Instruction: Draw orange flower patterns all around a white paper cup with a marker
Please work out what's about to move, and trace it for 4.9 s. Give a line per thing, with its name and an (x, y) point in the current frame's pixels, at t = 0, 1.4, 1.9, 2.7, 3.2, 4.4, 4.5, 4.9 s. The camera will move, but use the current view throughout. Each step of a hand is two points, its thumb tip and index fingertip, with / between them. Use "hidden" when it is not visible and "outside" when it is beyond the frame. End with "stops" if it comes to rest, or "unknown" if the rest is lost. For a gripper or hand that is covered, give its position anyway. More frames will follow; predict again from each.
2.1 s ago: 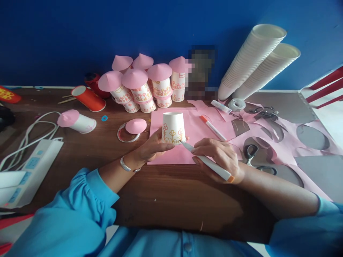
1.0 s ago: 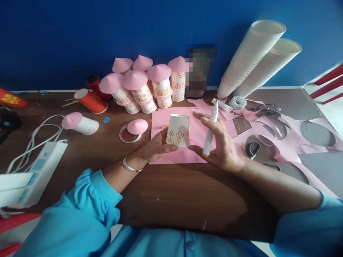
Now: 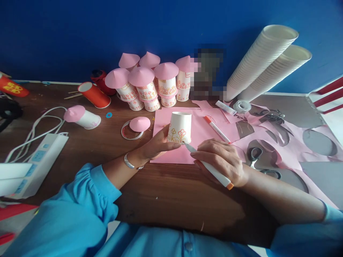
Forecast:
white marker with orange end: (210, 167) (215, 165) (216, 163) (214, 161) (215, 164) (211, 165) (212, 165) (215, 132)
right hand: (198, 160)/(191, 158) (201, 158)/(195, 157) (202, 157)/(198, 156) (200, 155)/(196, 153) (201, 158)/(196, 157) (197, 159)/(192, 156) (198, 160)/(193, 157) (192, 151)/(202, 126)

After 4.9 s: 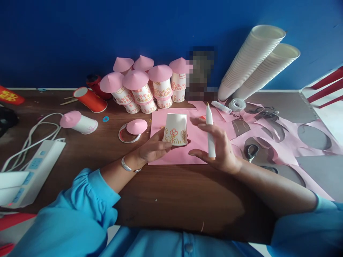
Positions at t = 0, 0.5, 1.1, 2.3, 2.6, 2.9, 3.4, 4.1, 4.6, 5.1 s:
white marker with orange end: (210, 132) (207, 128) (208, 166) (208, 163) (210, 161) (210, 160) (206, 162) (207, 160) stops
left hand: (174, 145)/(184, 133) (175, 150)/(185, 131) (180, 149)/(179, 125) (181, 150)/(180, 124) (178, 147)/(180, 123) (177, 145)/(181, 127) (179, 146)/(181, 129) (179, 147)/(180, 129) (178, 147)/(181, 130) (178, 147)/(183, 127)
right hand: (189, 152)/(197, 127) (187, 148)/(193, 125) (203, 177)/(188, 156) (197, 159)/(194, 161) (202, 159)/(198, 157) (201, 156)/(197, 157) (197, 158)/(192, 158) (199, 156)/(195, 157) stops

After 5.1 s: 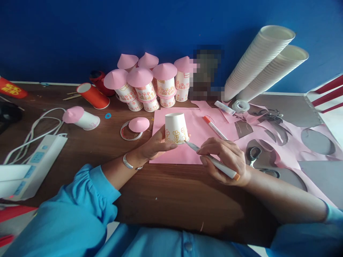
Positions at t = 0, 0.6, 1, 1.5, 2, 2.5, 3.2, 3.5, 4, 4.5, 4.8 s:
white paper cup with drawn flowers: (176, 128) (176, 128) (179, 132) (183, 134) (179, 131) stops
white marker with orange end: (212, 160) (221, 145) (211, 129) (207, 128) (216, 129) (208, 168) (204, 166) (203, 166) (205, 168) (203, 166) (202, 165)
left hand: (180, 146)/(185, 127) (178, 145)/(183, 128) (176, 149)/(187, 132) (181, 153)/(187, 127) (180, 148)/(184, 125) (183, 146)/(181, 124) (185, 148)/(182, 124) stops
right hand: (203, 155)/(199, 157) (206, 154)/(201, 143) (189, 152)/(200, 119) (189, 147)/(194, 124) (195, 144)/(201, 122) (195, 164)/(189, 159) (192, 161)/(186, 156) stops

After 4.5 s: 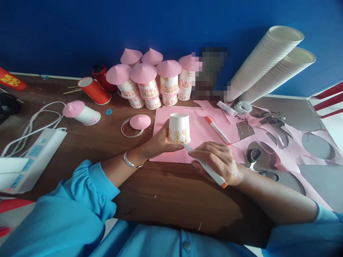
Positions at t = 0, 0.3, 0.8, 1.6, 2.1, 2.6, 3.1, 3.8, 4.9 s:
white marker with orange end: (205, 166) (204, 165) (215, 141) (209, 126) (207, 128) (207, 131) (208, 132) (211, 130) (214, 129)
left hand: (188, 147)/(184, 121) (187, 147)/(184, 122) (183, 144)/(183, 120) (181, 148)/(190, 126) (184, 149)/(189, 126) (185, 150)/(191, 130) (185, 152)/(190, 130) (184, 147)/(185, 124) (182, 141)/(180, 121)
right hand: (193, 160)/(189, 157) (193, 159)/(189, 157) (200, 150)/(202, 132) (189, 145)/(201, 120) (188, 146)/(198, 122) (188, 149)/(200, 123) (190, 148)/(201, 123) (199, 137)/(200, 122) (210, 133)/(203, 118)

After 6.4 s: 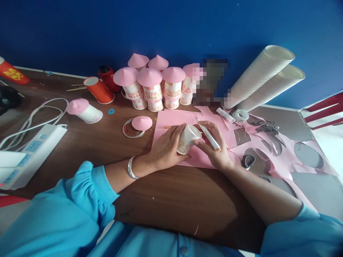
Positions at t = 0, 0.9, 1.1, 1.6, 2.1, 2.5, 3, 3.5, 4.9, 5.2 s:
white paper cup with drawn flowers: (188, 139) (181, 131) (181, 131) (179, 129) (188, 136) (189, 138) (188, 138) (190, 142) (182, 133) (182, 132)
white marker with orange end: (210, 137) (219, 133) (222, 132) (215, 135) (210, 137) (209, 137) (210, 140) (209, 146) (218, 138) (205, 139)
left hand: (192, 157)/(188, 124) (193, 150)/(181, 130) (192, 149)/(180, 131) (190, 144)/(179, 125) (187, 150)/(185, 123) (191, 155)/(186, 126) (181, 141)/(185, 121) (184, 144)/(187, 126) (192, 152)/(184, 130) (193, 151)/(184, 126)
right hand: (193, 141)/(198, 126) (211, 128)/(203, 121) (214, 126)/(208, 122) (202, 131)/(201, 127) (193, 144)/(199, 127) (193, 145)/(199, 128) (190, 150)/(200, 130) (190, 152)/(197, 136) (207, 133)/(203, 124) (190, 148)/(194, 127)

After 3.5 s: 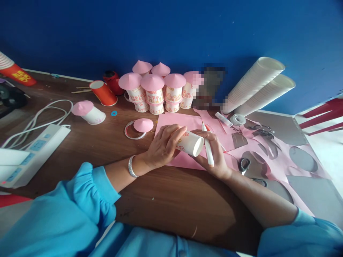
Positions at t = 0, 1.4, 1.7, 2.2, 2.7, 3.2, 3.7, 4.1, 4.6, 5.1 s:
white paper cup with drawn flowers: (190, 143) (182, 135) (182, 134) (184, 137) (184, 137) (184, 133) (188, 136) (185, 135) (185, 132) (182, 131)
white marker with orange end: (208, 147) (216, 140) (204, 141) (204, 142) (204, 142) (205, 142) (203, 141) (201, 142) (204, 141) (206, 141)
left hand: (184, 145)/(187, 128) (191, 154)/(184, 132) (193, 152)/(184, 128) (193, 153)/(187, 133) (193, 156)/(183, 131) (183, 135)/(189, 130) (185, 143)/(193, 135) (187, 148)/(187, 130) (186, 143)/(188, 133) (188, 149)/(189, 133)
right hand: (190, 153)/(196, 137) (205, 135)/(202, 127) (189, 149)/(194, 129) (188, 147)/(192, 131) (190, 144)/(191, 132) (188, 151)/(193, 128) (190, 144)/(192, 128) (185, 147)/(192, 126) (188, 149)/(193, 125) (194, 145)/(194, 126)

